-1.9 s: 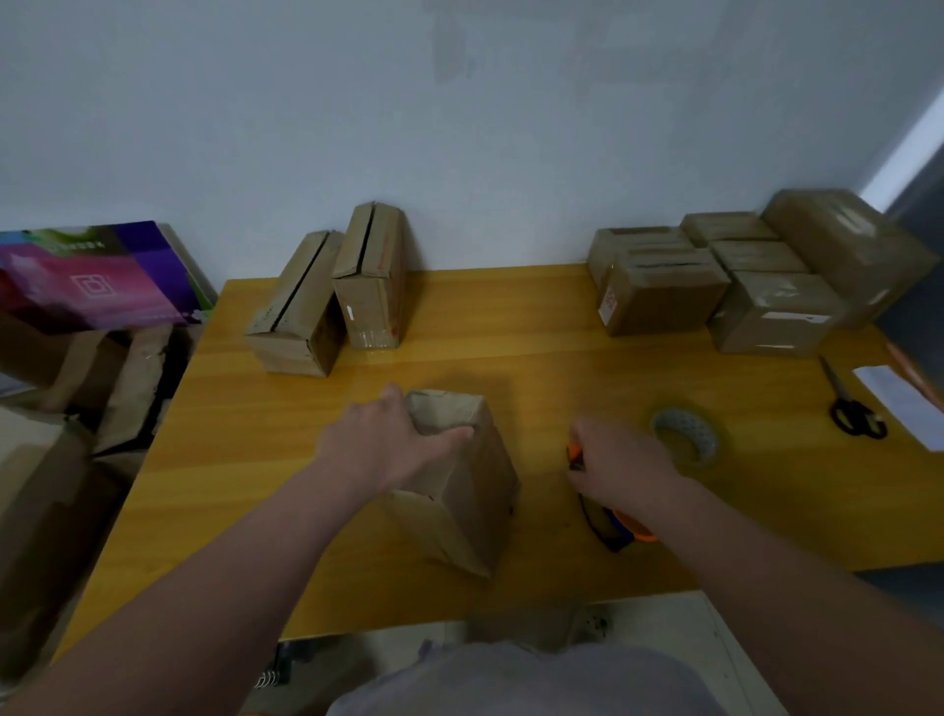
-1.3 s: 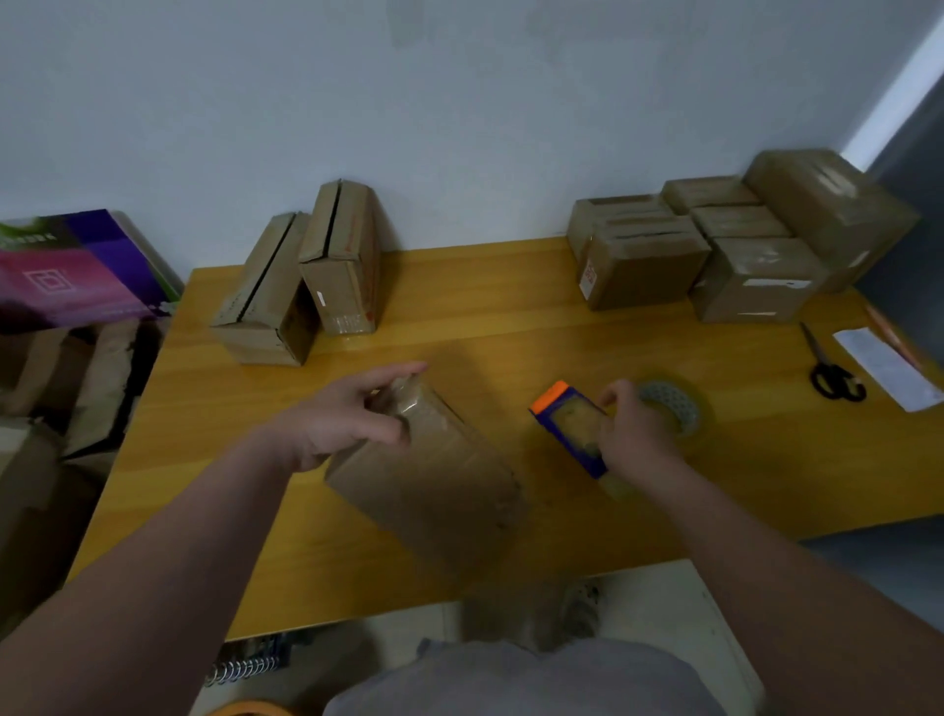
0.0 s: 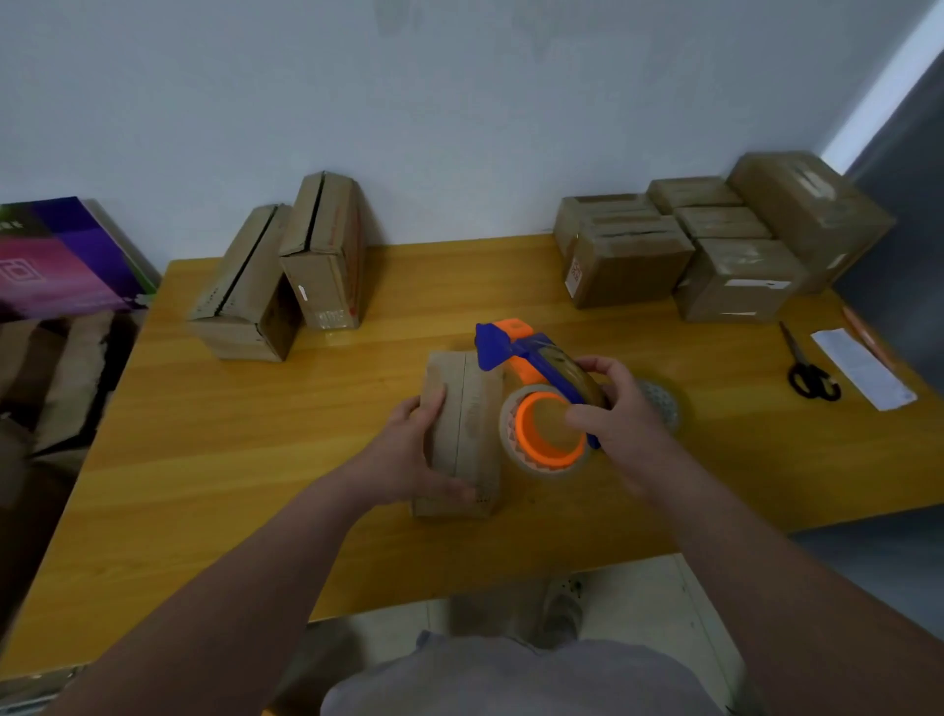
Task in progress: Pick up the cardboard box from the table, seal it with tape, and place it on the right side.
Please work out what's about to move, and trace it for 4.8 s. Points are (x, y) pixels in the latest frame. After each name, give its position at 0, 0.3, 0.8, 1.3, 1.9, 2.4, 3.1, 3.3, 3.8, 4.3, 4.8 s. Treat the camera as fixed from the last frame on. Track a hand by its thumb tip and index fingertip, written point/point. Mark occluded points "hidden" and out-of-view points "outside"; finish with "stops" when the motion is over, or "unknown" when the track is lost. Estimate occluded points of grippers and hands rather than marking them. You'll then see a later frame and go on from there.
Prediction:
plain brown cardboard box: (460, 431) (461, 420) (454, 422) (454, 422) (454, 422) (454, 422) (454, 423) (457, 420) (480, 415) (492, 422) (497, 427)
orange and blue tape dispenser: (541, 393) (540, 393) (520, 405) (567, 429) (568, 470) (557, 479) (554, 490) (555, 488) (567, 486) (607, 492) (615, 514)
left hand: (471, 491)/(439, 381) (462, 470)/(452, 387) (443, 373)/(444, 393) (381, 405)/(375, 417) (382, 431)/(375, 466) (399, 446)/(396, 476) (409, 463)/(409, 426) (431, 472)/(412, 423) (458, 521)/(478, 430) stops
right hand: (557, 416)/(567, 364) (558, 422)/(566, 362) (558, 450)/(541, 367) (574, 482)/(571, 387) (581, 511)/(573, 435) (565, 523)/(573, 451) (561, 530)/(573, 456) (561, 525)/(570, 453) (560, 516)/(562, 443) (584, 523)/(572, 442) (609, 526)/(573, 467)

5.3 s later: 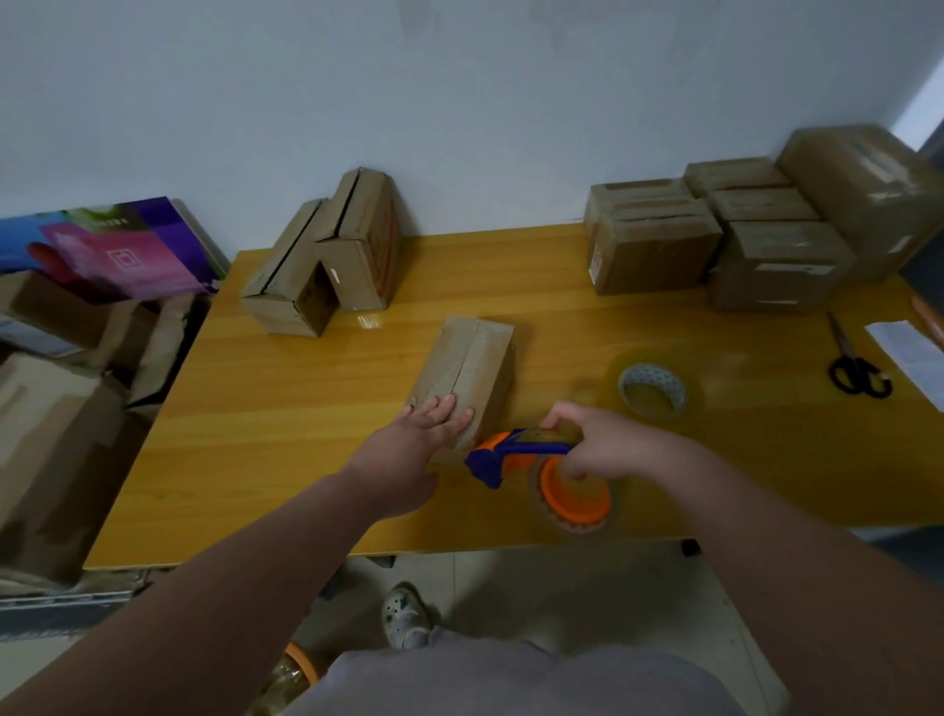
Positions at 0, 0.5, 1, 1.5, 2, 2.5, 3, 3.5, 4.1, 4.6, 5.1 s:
plain brown cardboard box: (462, 384) (464, 389) (455, 395) (459, 446) (460, 430) (456, 443) (454, 442) (457, 442) (458, 449) stops
orange and blue tape dispenser: (543, 469) (580, 448) (609, 463) (616, 508) (569, 486) stops
left hand: (438, 463)/(473, 395) (439, 433)/(472, 383) (436, 333)/(458, 327) (459, 364)/(476, 329) (501, 430)/(487, 366) (467, 471)/(480, 422) (466, 465)/(475, 423) (470, 463)/(479, 424) (452, 423)/(452, 418) (454, 424)/(440, 354) (452, 424)/(456, 359)
right hand: (566, 474)/(537, 429) (562, 453)/(572, 411) (615, 503)/(570, 475) (549, 430)/(543, 401) (535, 417)/(527, 394) (496, 427)/(505, 404) (481, 410)/(505, 410) (500, 379)/(527, 414) (497, 414)/(468, 386) (489, 403)/(473, 378) (487, 404)/(469, 374)

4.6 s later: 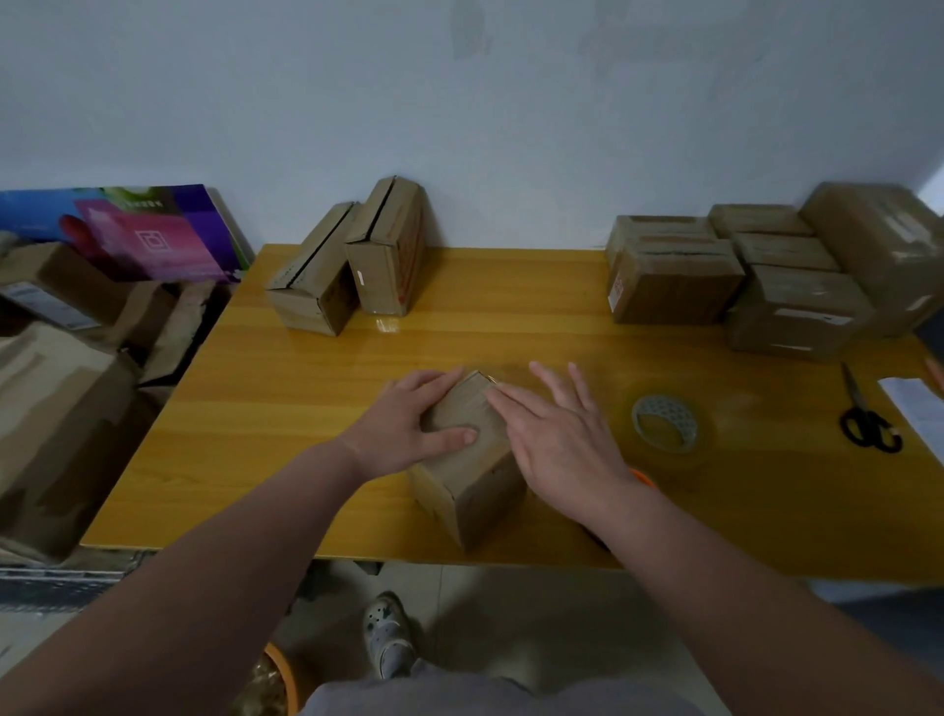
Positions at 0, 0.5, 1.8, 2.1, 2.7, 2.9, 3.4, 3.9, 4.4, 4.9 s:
left hand: (476, 437)/(462, 365) (474, 437)/(479, 372) (478, 436)/(486, 380) (478, 440)/(476, 424) (477, 454)/(471, 437) (478, 455)/(472, 436) (475, 454)/(469, 433) (478, 451)/(471, 433) (479, 456)/(470, 435) (508, 459)/(460, 364)
right hand: (510, 419)/(494, 392) (509, 420)/(491, 388) (505, 428)/(494, 383) (508, 429)/(549, 357) (502, 484)/(507, 386) (501, 496)/(497, 392) (498, 487)/(475, 362) (500, 498)/(457, 383) (513, 493)/(459, 390) (567, 446)/(546, 373)

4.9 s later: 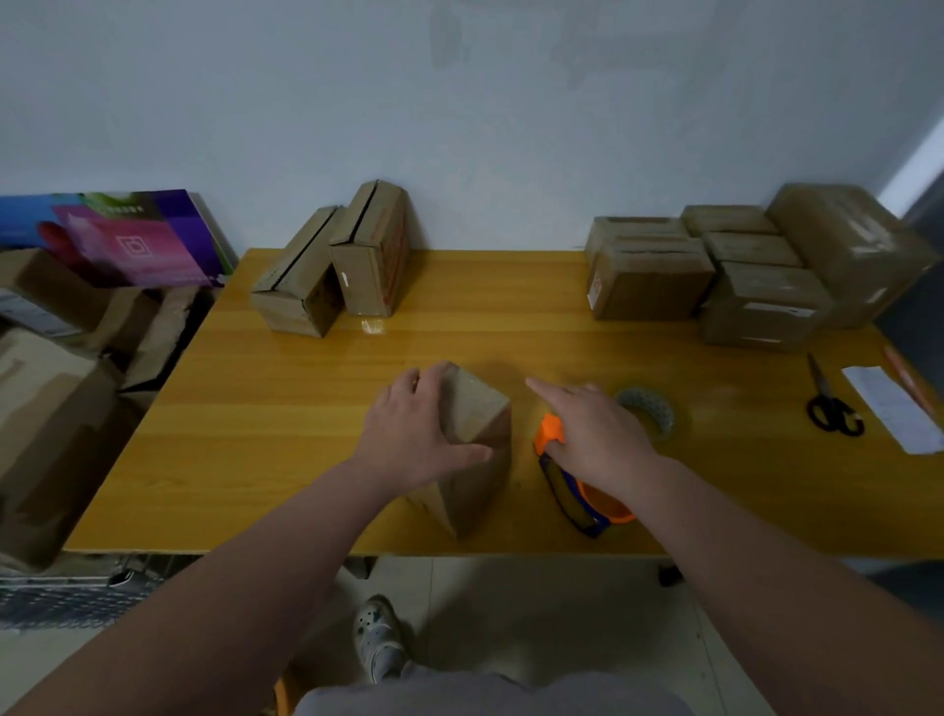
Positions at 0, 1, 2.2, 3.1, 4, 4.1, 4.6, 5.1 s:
plain brown cardboard box: (462, 449) (490, 310) (540, 230) (541, 239) stops
orange and blue tape dispenser: (581, 481) (581, 481) (581, 481) (581, 481) (577, 464) (573, 454) (545, 349) (499, 381)
cardboard box with red print: (370, 248) (370, 248) (369, 240) (418, 302) (427, 444) (429, 447) (456, 456) (456, 457)
left hand: (491, 448)/(444, 358) (463, 354)/(455, 248) (397, 225)/(387, 183) (435, 301)/(413, 236) (426, 449)/(444, 375) (428, 452)/(449, 377) (471, 475)/(485, 381) (457, 463)/(462, 383)
right hand: (547, 435)/(526, 365) (518, 347)/(497, 242) (519, 237)/(493, 212) (547, 290)/(531, 277) (588, 483)/(583, 467) (597, 458)/(595, 462) (580, 323)/(575, 342) (516, 361)/(526, 339)

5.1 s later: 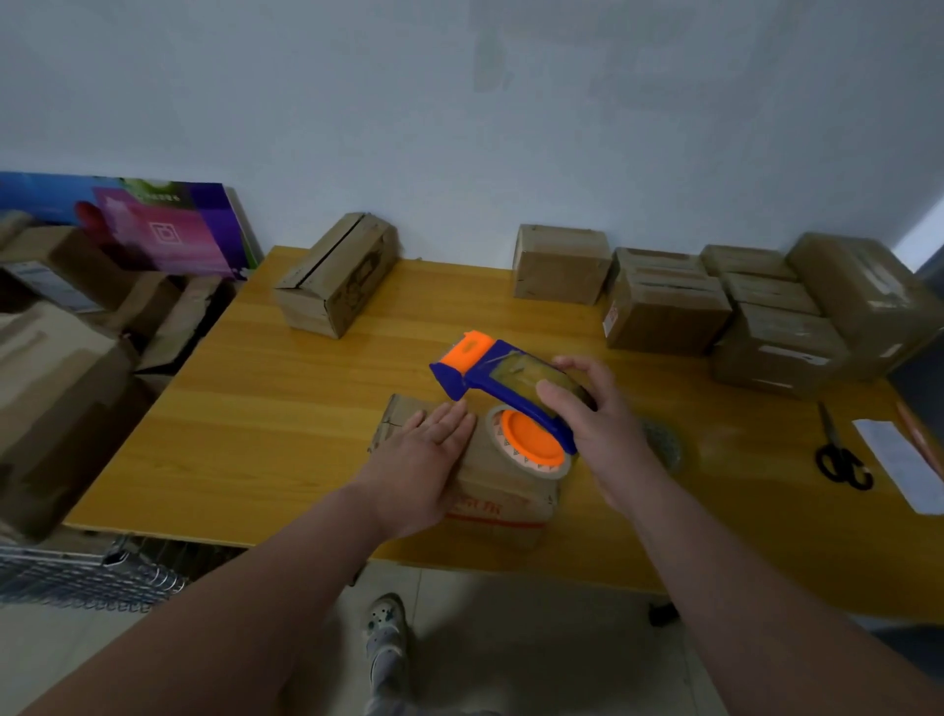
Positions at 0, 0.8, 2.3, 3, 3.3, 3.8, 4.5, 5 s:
orange and blue tape dispenser: (512, 399) (489, 402) (492, 422) (492, 420) (492, 421) (506, 421) (605, 455) (604, 457)
left hand: (466, 475)/(478, 397) (437, 467)/(454, 407) (367, 413)/(367, 440) (399, 434)/(411, 398) (444, 448)/(398, 378) (454, 450)/(442, 397) (477, 463)/(422, 387) (562, 506)/(517, 410)
right hand: (536, 380)/(547, 360) (497, 433)/(500, 357) (506, 441)/(483, 371) (510, 439)/(487, 373) (513, 438)/(487, 373) (525, 450)/(502, 378) (632, 474)/(600, 411) (623, 484)/(610, 413)

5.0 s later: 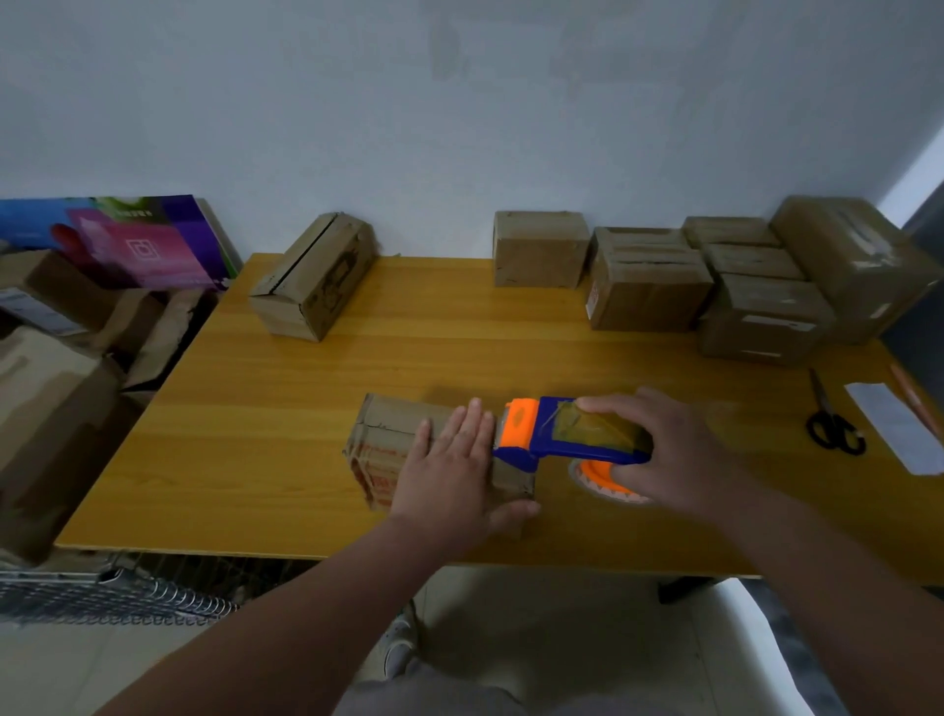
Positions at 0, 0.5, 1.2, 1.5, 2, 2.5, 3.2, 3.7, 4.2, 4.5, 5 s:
orange and blue tape dispenser: (577, 441) (530, 441) (537, 445) (612, 476) (569, 454) (573, 460) (602, 464) (612, 432) (590, 426) (573, 427) (567, 423)
cardboard box with red print: (440, 462) (405, 440) (409, 438) (419, 438) (415, 439) (419, 442) (422, 430) (420, 428) (432, 425) (442, 422) (451, 408)
left hand: (536, 494)/(489, 401) (486, 486)/(472, 391) (491, 480)/(479, 407) (493, 478)/(491, 401) (489, 484)/(498, 407) (490, 484)/(500, 408) (514, 442)/(499, 406) (497, 442)/(503, 408) (460, 482)/(488, 401) (457, 485)/(470, 379) (443, 437)/(471, 372)
right hand: (597, 467)/(577, 397) (540, 475)/(542, 400) (553, 482)/(542, 401) (636, 520)/(605, 439) (576, 455)/(542, 406) (582, 448)/(537, 410) (585, 453)/(613, 404) (611, 402)/(621, 419) (604, 418)/(589, 424) (569, 439)/(572, 432) (568, 457)/(576, 415)

